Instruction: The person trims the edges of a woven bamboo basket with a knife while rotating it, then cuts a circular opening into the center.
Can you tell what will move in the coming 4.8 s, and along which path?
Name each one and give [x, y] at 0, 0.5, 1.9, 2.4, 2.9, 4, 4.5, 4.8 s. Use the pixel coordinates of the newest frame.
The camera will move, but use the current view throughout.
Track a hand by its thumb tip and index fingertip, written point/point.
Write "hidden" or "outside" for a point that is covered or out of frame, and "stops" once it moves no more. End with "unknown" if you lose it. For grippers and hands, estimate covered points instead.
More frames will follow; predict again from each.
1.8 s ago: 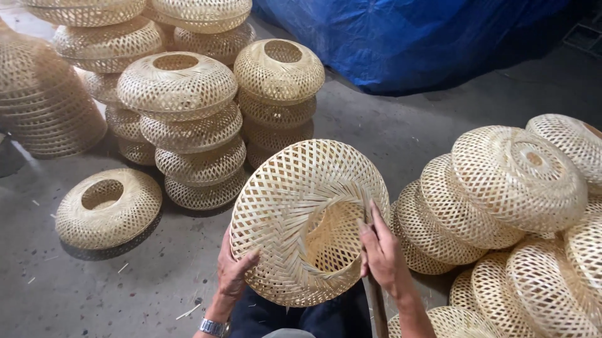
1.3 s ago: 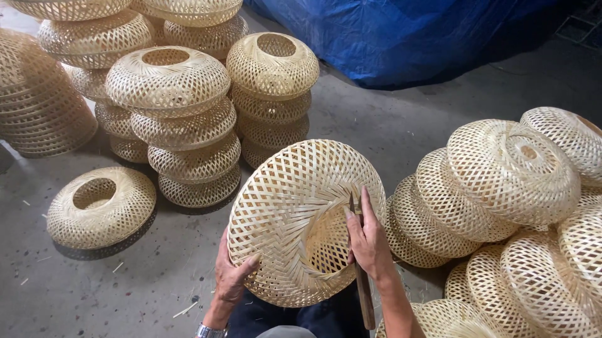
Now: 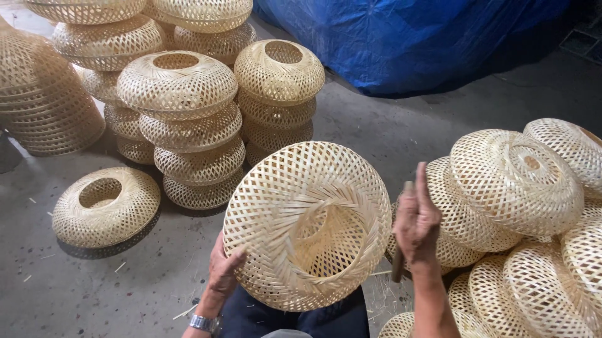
round woven bamboo basket: [307, 226] [297, 215] [295, 233] [296, 230] [294, 217] [296, 199] [300, 198] [292, 185]
long-handled knife: [403, 239] [414, 267] [410, 231] [398, 243] [430, 250] [393, 243] [396, 244] [404, 249]
left hand: [246, 250]/[236, 222] [214, 245]/[227, 216] [211, 229]/[223, 203] [213, 228]/[226, 202] [202, 227]/[223, 208] [210, 214]/[234, 204] [211, 211]/[234, 201] [203, 210]/[224, 198]
right hand: [406, 193]/[416, 168] [408, 211]/[426, 189] [360, 234]/[342, 193] [350, 226]/[336, 202] [420, 187]/[425, 174] [381, 201]/[374, 191] [389, 200]/[378, 202] [400, 195]/[400, 177]

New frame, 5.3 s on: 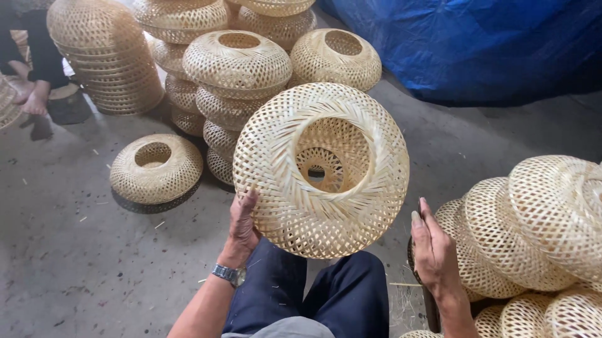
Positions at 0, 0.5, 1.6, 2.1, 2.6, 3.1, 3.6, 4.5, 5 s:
round woven bamboo basket: [321, 170] [321, 172] [331, 193] [317, 210] [279, 199] [276, 199] [276, 200] [284, 203] [287, 205]
long-handled knife: [426, 274] [385, 281] [389, 275] [400, 258] [386, 263] [375, 255] [371, 258] [381, 248] [381, 246]
left hand: [252, 191]/[259, 173] [256, 194]/[260, 176] [267, 241]/[249, 223] [312, 258]/[304, 234] [312, 224]/[314, 204] [308, 225]/[310, 203] [310, 227]/[312, 205] stops
right hand: [419, 218]/[422, 199] [370, 240]/[377, 205] [393, 236]/[391, 242] [383, 220]/[381, 222] [362, 238]/[360, 214] [333, 232]/[348, 191] [325, 236]/[339, 193] [335, 231]/[345, 187] [338, 227]/[330, 195]

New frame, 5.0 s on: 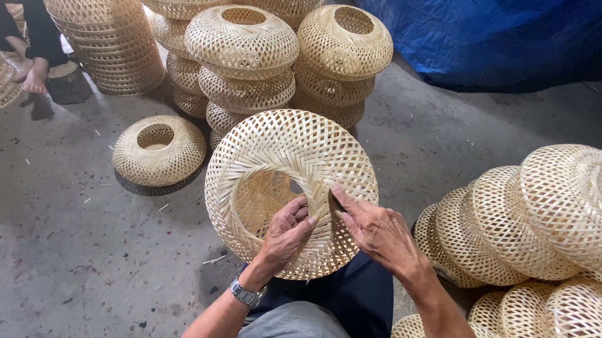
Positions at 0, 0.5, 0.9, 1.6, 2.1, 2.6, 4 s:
round woven bamboo basket: [292, 193] [303, 198] [311, 205] [303, 219] [299, 239] [312, 197] [297, 200]
long-handled knife: [388, 237] [408, 241] [421, 241] [436, 233] [453, 226] [415, 280] [388, 250]
left hand: [315, 217]/[320, 195] [322, 220]/[324, 198] [328, 215]/[333, 201] [326, 224]/[324, 215] [321, 258]/[324, 250] [318, 192]/[326, 185] [309, 197]/[316, 190]
right hand: [343, 217]/[336, 184] [350, 224]/[333, 194] [358, 224]/[342, 198] [369, 231]/[341, 218] [380, 204]/[357, 190] [403, 231]/[396, 243] [357, 226]/[358, 204]

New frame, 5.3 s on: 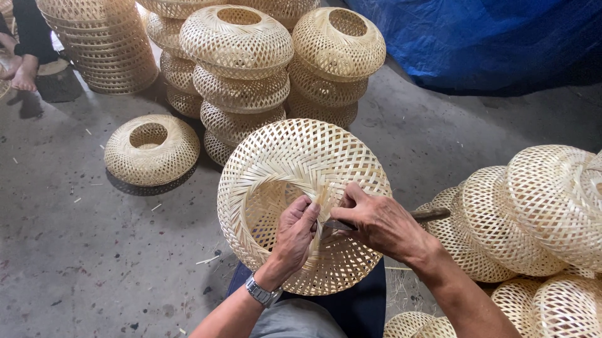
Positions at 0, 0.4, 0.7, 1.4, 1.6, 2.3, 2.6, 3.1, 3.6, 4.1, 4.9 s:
long-handled knife: [390, 219] [411, 230] [394, 246] [395, 249] [397, 251] [397, 257] [397, 257] [397, 260] [398, 260] [398, 258] [402, 271]
left hand: [315, 204]/[325, 205] [310, 194]/[318, 197] [323, 205]/[317, 210] [323, 215]/[318, 198] [325, 218]/[307, 215] [319, 223]/[296, 223] [322, 230]/[297, 226] [325, 227]/[294, 231] [321, 226]/[295, 229] [320, 218]/[323, 209] [328, 212]/[327, 206]
right hand: [340, 233]/[331, 213] [378, 210]/[391, 187] [370, 219]/[388, 196] [368, 227]/[388, 201] [369, 228]/[389, 202] [366, 236]/[390, 210] [365, 237]/[390, 210] [366, 240]/[388, 212] [369, 240]/[391, 213] [372, 235]/[395, 212] [375, 248]/[399, 221]

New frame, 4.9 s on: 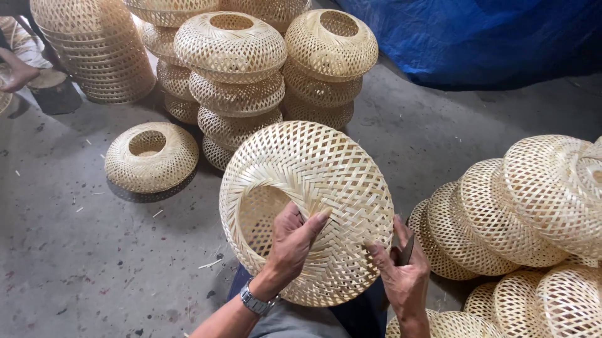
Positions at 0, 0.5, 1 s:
round woven bamboo basket: [307, 213] [272, 185] [265, 187]
long-handled knife: [399, 269] [382, 262] [372, 232]
left hand: [324, 212]/[323, 206] [304, 205]/[301, 192] [277, 204]/[281, 189]
right hand: [371, 246]/[396, 219] [366, 233]/[368, 204] [339, 202]/[354, 181]

